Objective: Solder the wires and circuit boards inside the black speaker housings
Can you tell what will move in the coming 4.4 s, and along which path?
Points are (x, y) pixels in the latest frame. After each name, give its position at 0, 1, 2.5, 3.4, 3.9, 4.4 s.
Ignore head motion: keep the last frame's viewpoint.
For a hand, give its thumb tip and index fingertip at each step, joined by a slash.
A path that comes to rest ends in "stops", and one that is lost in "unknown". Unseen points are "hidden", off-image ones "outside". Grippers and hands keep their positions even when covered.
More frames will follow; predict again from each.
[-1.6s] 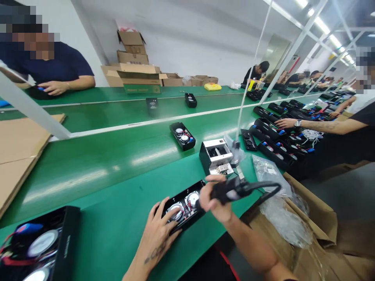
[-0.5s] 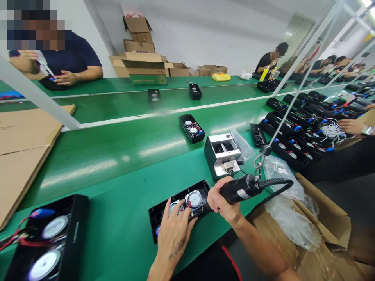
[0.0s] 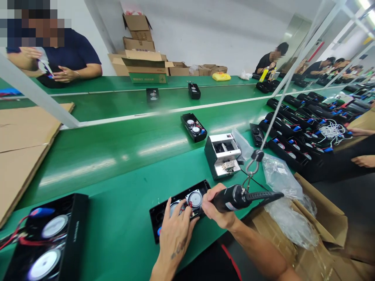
black electric screwdriver: (227, 199) hidden (237, 163) stops
black speaker housing: (180, 209) (183, 213) (153, 134) stops
black speaker housing: (50, 239) (50, 239) (55, 256) (181, 212) (182, 212) (179, 214)
left hand: (194, 213)/(193, 214) (151, 229)/(158, 235) outside/(84, 273) (167, 226)/(171, 219) (166, 233)/(174, 230) (159, 227)/(163, 220)

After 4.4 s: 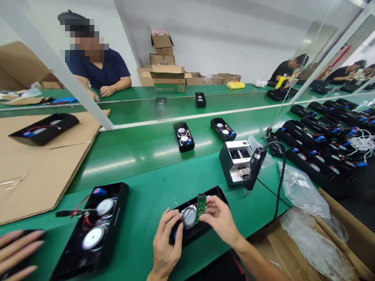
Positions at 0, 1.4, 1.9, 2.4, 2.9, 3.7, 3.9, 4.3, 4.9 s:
black electric screwdriver: (255, 168) (255, 168) (255, 168) (255, 168) (255, 168) (254, 168) (269, 174) (263, 159) (270, 159)
black speaker housing: (196, 214) (196, 214) (197, 207) (196, 201) (195, 200) (199, 210) (199, 211) (204, 200) (204, 200)
left hand: (178, 224)/(182, 217) (189, 231)/(192, 225) (188, 226)/(196, 218) (189, 218)/(182, 216) (190, 217)/(183, 214) (195, 231)/(192, 228) (194, 228)/(192, 228) (199, 216)/(198, 215) (200, 215)/(198, 215)

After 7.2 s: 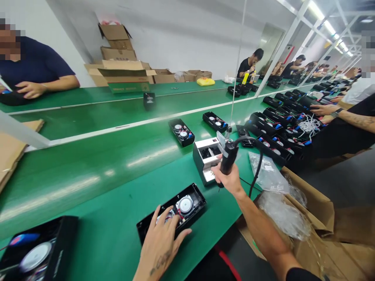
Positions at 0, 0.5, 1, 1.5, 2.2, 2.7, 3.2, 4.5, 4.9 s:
black electric screwdriver: (227, 160) (206, 193) (198, 207) (188, 222) (226, 169) stops
black speaker housing: (173, 215) (168, 214) (165, 215) (160, 219) (137, 149) (124, 157) stops
black speaker housing: (38, 251) (38, 251) (38, 251) (38, 251) (38, 251) (38, 251) outside (168, 227) (164, 230)
left hand: (189, 226)/(181, 219) (184, 222)/(184, 222) (184, 222)/(184, 221) (172, 227)/(178, 222) (154, 163)/(150, 166) (116, 192)/(106, 186) outside (143, 230)/(145, 221) (152, 242)/(161, 236)
right hand: (211, 168)/(217, 159) (194, 201)/(200, 184) unknown

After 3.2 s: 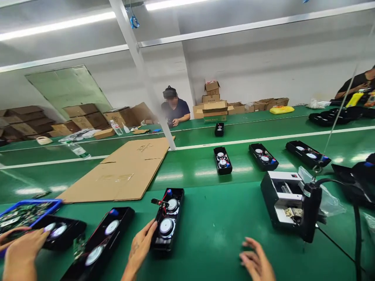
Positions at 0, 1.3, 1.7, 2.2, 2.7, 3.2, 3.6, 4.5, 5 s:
black speaker housing: (168, 219) (240, 234) (240, 233) (239, 239) (241, 244) (237, 228) (238, 227) (238, 228) (241, 229)
left hand: (156, 221)/(157, 221) (214, 225)/(215, 220) (221, 240)/(228, 241) (222, 259)/(234, 248) (233, 266)/(236, 258) (231, 248)/(225, 239) (232, 242)/(222, 233) (232, 251)/(224, 240) (231, 252)/(229, 247)

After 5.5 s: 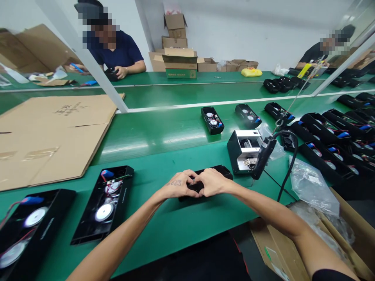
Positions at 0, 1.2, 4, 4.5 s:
black electric screwdriver: (263, 158) (269, 166) (270, 143) (267, 175)
black speaker housing: (205, 183) (206, 191) (200, 187) (200, 188)
left hand: (199, 197)/(190, 193) (200, 206)/(197, 205) (212, 196)/(211, 188) (215, 194)/(213, 193)
right hand: (199, 194)/(192, 186) (257, 163)/(264, 160) (253, 146)/(260, 145) (243, 173)/(248, 166)

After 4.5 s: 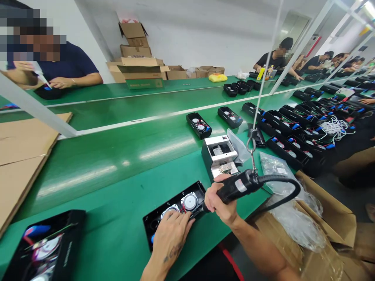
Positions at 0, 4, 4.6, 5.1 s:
black electric screwdriver: (234, 187) (234, 167) stops
black speaker housing: (176, 213) (162, 137) stops
black speaker housing: (46, 248) outside (159, 219) (176, 223)
left hand: (191, 217)/(191, 215) outside (141, 233)/(129, 221) (157, 222)/(159, 208)
right hand: (209, 193)/(215, 182) (209, 204)/(210, 198) (180, 213)/(164, 200) (182, 202)/(168, 198)

